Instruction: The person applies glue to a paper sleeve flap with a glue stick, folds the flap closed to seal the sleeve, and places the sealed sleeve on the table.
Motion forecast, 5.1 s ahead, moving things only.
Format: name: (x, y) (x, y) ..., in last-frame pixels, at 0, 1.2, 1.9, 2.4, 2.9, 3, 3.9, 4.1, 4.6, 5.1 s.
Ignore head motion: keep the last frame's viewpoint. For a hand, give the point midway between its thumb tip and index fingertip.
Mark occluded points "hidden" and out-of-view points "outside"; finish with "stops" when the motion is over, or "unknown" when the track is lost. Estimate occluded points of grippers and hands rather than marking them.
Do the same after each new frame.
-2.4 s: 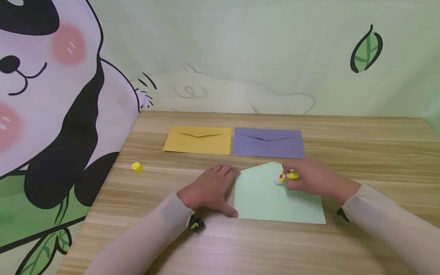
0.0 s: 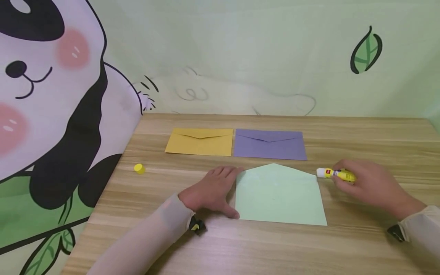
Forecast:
left hand: (238, 187) (235, 186) (236, 190) (236, 190) (240, 189) (239, 190) (243, 190) (243, 190) (252, 192) (248, 194)

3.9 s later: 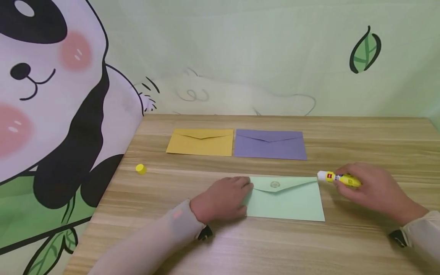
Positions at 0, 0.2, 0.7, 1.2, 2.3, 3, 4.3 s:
left hand: (243, 190) (244, 189) (253, 192) (249, 193) (260, 191) (267, 190) (287, 188)

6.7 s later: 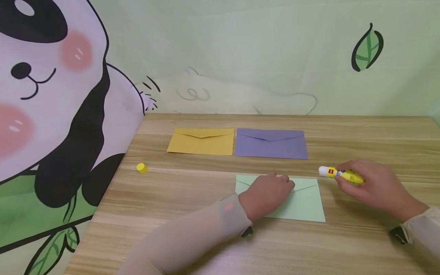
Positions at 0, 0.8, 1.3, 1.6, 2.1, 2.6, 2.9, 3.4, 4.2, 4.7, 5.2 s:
light green paper envelope: (280, 199) (281, 197) (285, 197) (296, 193) (313, 192) (329, 191) (340, 191) (350, 190) (350, 185) (360, 179) (361, 169)
yellow glue stick: (341, 174) (338, 175) (337, 176) (335, 172) (339, 173) (342, 171) (342, 172) (343, 167) (347, 167) (352, 162) (360, 162)
left hand: (275, 186) (266, 194) (270, 194) (271, 193) (282, 189) (290, 186) (298, 185) (305, 183) (303, 200) (318, 196) unknown
right hand: (326, 174) (323, 175) (322, 175) (321, 173) (324, 172) (326, 171) (327, 171) (327, 167) (331, 168) (335, 161) (343, 160)

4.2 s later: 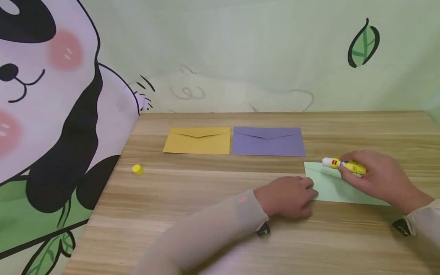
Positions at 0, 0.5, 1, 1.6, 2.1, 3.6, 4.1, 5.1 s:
light green paper envelope: (348, 183) (357, 177) (358, 166) (359, 154) (361, 151) (356, 147) stops
yellow glue stick: (344, 165) (349, 159) (357, 159) (359, 159) (358, 159) (339, 150) (292, 154) (268, 156)
left hand: (300, 198) (316, 194) unknown
right hand: (329, 166) (332, 159) (340, 158) (342, 157) (341, 157) (328, 145) (290, 146) (278, 158)

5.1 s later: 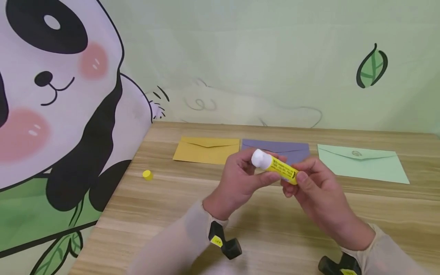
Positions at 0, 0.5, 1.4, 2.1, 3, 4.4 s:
yellow glue stick: (276, 167) (277, 166) (282, 182) (283, 189) (286, 183) (290, 186)
left hand: (272, 165) (271, 165) (275, 179) (276, 188) (276, 182) (164, 166)
right hand: (286, 170) (283, 172) (285, 184) (292, 193) (283, 176) (289, 181)

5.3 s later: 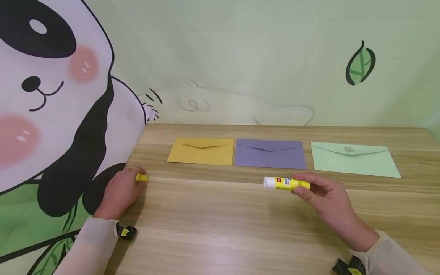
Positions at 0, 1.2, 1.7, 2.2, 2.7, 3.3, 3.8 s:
yellow glue stick: (287, 184) (286, 182) (285, 182) (283, 185) (282, 188) (283, 192) (284, 193)
small yellow glue cap: (142, 177) (183, 176) (220, 187) (249, 187) (253, 188) (254, 192) (255, 194)
left hand: (148, 175) (187, 175) (220, 185) (246, 185) (246, 190) (244, 194) (246, 196)
right hand: (285, 179) (285, 178) (285, 180) (282, 183) (281, 185) stops

